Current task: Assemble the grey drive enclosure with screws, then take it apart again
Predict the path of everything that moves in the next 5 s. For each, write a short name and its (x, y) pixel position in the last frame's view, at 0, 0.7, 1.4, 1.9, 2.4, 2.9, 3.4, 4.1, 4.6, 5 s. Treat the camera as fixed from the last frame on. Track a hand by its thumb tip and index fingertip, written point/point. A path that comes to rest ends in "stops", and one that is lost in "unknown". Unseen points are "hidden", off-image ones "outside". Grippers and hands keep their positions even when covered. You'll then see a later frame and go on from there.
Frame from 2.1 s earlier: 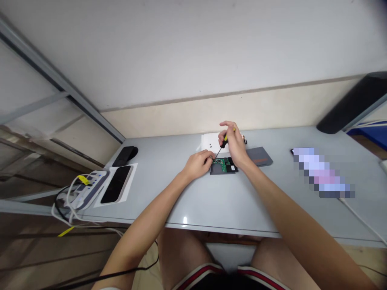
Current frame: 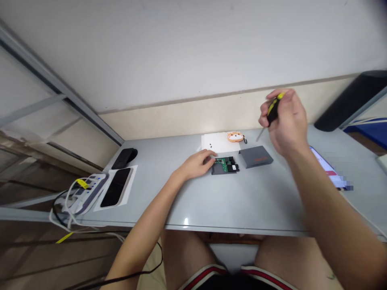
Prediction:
black and yellow screwdriver: (272, 113) (245, 161) (239, 164) (240, 162) (245, 154) (249, 134) (232, 144) (235, 142) (242, 138) (244, 145)
grey enclosure cover with orange lettering: (256, 156) (234, 163) (228, 162) (228, 161) (229, 162) (231, 161) (228, 158) (227, 157) stops
tiny black screw: (210, 144) (210, 144) (210, 144) (210, 144) (210, 144) (210, 144) (210, 144) (213, 142) (218, 141) (217, 155)
left hand: (212, 159)/(216, 158) (221, 175)/(220, 155) (210, 154)/(212, 142) (214, 155)/(206, 166) (212, 164)/(226, 153) (224, 167)/(227, 161) (216, 155)/(221, 157) (221, 164)/(221, 156) (221, 163)/(220, 156) (220, 162)/(217, 152)
right hand: (286, 90)/(261, 104) (237, 174)/(226, 160) (226, 166)/(223, 163) (227, 165)/(223, 162) (235, 154)/(228, 154) (252, 126)/(250, 133) (231, 145)/(228, 143) (235, 139)/(232, 142) (247, 133)/(244, 137) (247, 139)/(245, 141)

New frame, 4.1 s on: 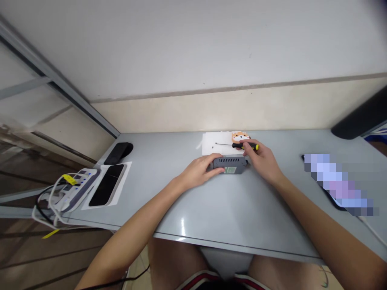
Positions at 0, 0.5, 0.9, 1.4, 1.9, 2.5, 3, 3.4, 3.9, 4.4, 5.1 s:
black and yellow screwdriver: (241, 146) (250, 141) (251, 150) (250, 151) (246, 143) (254, 140) (264, 147) (263, 147) (264, 146) (240, 147) (237, 148)
grey enclosure cover with orange lettering: (230, 161) (229, 161) (229, 159) (229, 160) (229, 159) (222, 159) (226, 161) (226, 161) (225, 160) (231, 166) (229, 164)
tiny black screw: (216, 143) (221, 142) (219, 159) (218, 160) hidden hidden hidden hidden hidden hidden hidden
tiny black screw: (213, 147) (213, 147) (213, 147) (213, 147) (213, 147) (224, 139) (237, 160) (239, 161) hidden hidden hidden
left hand: (223, 169)/(224, 159) (223, 168)/(222, 160) (222, 168)/(219, 155) (219, 165)/(219, 162) (219, 163)/(216, 166) (207, 160)/(209, 163) (224, 164)/(228, 161) (224, 164)/(230, 160) (223, 165)/(232, 162) (229, 172)/(236, 170) (221, 173)/(231, 167)
right hand: (241, 142)/(238, 144) (256, 136)/(251, 141) (256, 143)/(253, 146) (254, 143)/(249, 148) (249, 140)/(246, 143) (259, 131)/(255, 138) (268, 136)/(266, 141) (266, 136)/(265, 143) (269, 136)/(266, 142) (241, 143)/(237, 145) (239, 147)/(235, 146)

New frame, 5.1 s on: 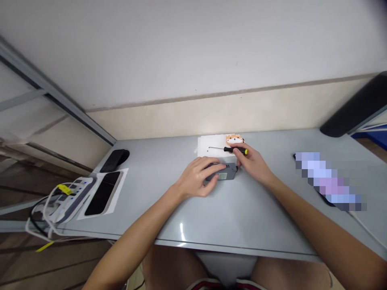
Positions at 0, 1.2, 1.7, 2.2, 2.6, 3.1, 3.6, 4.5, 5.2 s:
black and yellow screwdriver: (230, 150) (250, 140) (254, 138) (255, 139) (241, 152) (240, 152) (241, 153) (235, 149) (252, 149)
grey enclosure cover with orange lettering: (223, 167) (223, 172) (224, 172) (223, 168) (222, 168) (222, 168) (222, 168) (218, 168) (214, 169)
tiny black screw: (209, 147) (222, 140) (225, 137) (224, 141) (210, 160) (209, 161) hidden hidden hidden
tiny black screw: (207, 151) (207, 151) (207, 151) (207, 151) (207, 151) (207, 151) (207, 151) (210, 149) (222, 161)
left hand: (215, 175)/(225, 169) (219, 182)/(220, 161) (217, 178)/(218, 164) (211, 159)/(204, 175) (203, 152)/(212, 159) (204, 162)/(209, 163) (204, 163)/(210, 165) (205, 168)/(211, 166) (214, 169)/(220, 161)
right hand: (232, 150)/(228, 148) (257, 135)/(254, 138) (261, 132)/(257, 136) (262, 132)/(259, 137) (245, 144)/(242, 149) (246, 145)/(243, 149) (246, 146)/(243, 149) (239, 144)/(234, 148) (257, 141)/(254, 145)

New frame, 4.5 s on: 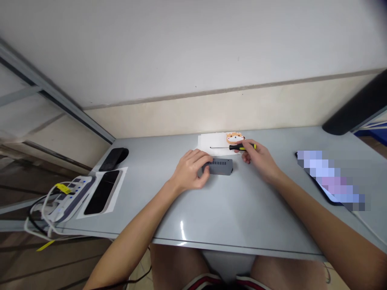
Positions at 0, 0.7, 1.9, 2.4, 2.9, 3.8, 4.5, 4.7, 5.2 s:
black and yellow screwdriver: (236, 147) (253, 148) (257, 145) (259, 143) (259, 154) (246, 168) (241, 167) (245, 162) (255, 150)
tiny black screw: (210, 147) (223, 159) hidden hidden hidden hidden hidden hidden hidden
left hand: (205, 166)/(212, 165) (215, 168)/(221, 159) (210, 169)/(215, 159) (210, 163)/(210, 154) (213, 164)/(210, 161) (213, 165)/(216, 159) (217, 174)/(218, 166) (219, 173)/(218, 172) (207, 148)/(206, 151)
right hand: (240, 142)/(235, 146) (258, 139)/(255, 143) (262, 136)/(261, 139) (264, 131)/(265, 138) (265, 145)/(261, 151) (247, 161)/(246, 169) (243, 160)/(241, 167) (249, 151)/(246, 159) (262, 141)/(258, 147)

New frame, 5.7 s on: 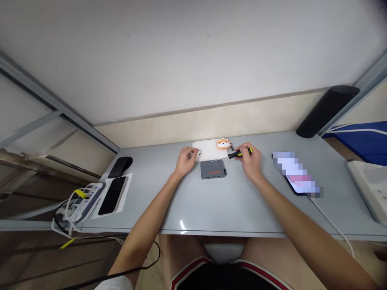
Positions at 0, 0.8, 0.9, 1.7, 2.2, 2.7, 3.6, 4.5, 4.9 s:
black and yellow screwdriver: (235, 154) (234, 157) (233, 158) (228, 167) (231, 164) (233, 159) (237, 156) (237, 156) (242, 153)
grey enclosure cover with orange lettering: (213, 169) (207, 179) (204, 179) (204, 179) (204, 180) (206, 183) (203, 180) (204, 179) (214, 176)
left hand: (196, 151)/(199, 153) (196, 166)/(204, 163) (195, 165)/(203, 164) (200, 168)/(204, 166) (203, 172)/(206, 168) (211, 174)/(212, 174) (198, 151)/(199, 152) (198, 177)/(206, 167) (213, 178)/(206, 164)
right hand: (238, 148)/(237, 152) (237, 150)/(236, 154) (236, 151)/(235, 155) (229, 160)/(228, 164) (234, 155)/(232, 160) (236, 150)/(235, 155) (241, 147)/(240, 153) (240, 148)/(239, 153) (245, 146)/(245, 150)

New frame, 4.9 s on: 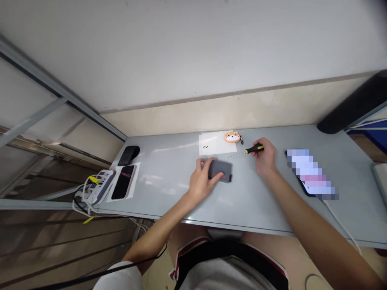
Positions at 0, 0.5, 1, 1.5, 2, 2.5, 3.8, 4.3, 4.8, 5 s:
black and yellow screwdriver: (252, 149) (260, 157) (256, 158) (255, 159) (258, 153) (235, 168) (238, 161) (232, 151) (234, 151) (233, 147)
grey enclosure cover with orange lettering: (220, 170) (223, 171) (223, 171) (223, 172) (224, 171) (232, 170) (241, 171) stops
left hand: (219, 173)/(213, 158) (200, 155)/(202, 152) (220, 184)/(221, 164) (219, 182)/(221, 166) (220, 184)/(220, 163) (219, 183)/(219, 161) (219, 178)/(223, 173) stops
right hand: (257, 141)/(256, 146) (262, 145)/(262, 152) (260, 148)/(258, 155) (258, 149)/(257, 155) (267, 145)/(264, 151) (236, 158)/(237, 167) (234, 153)/(239, 157) (237, 143)/(229, 147) (243, 136)/(234, 147) (240, 129)/(233, 139)

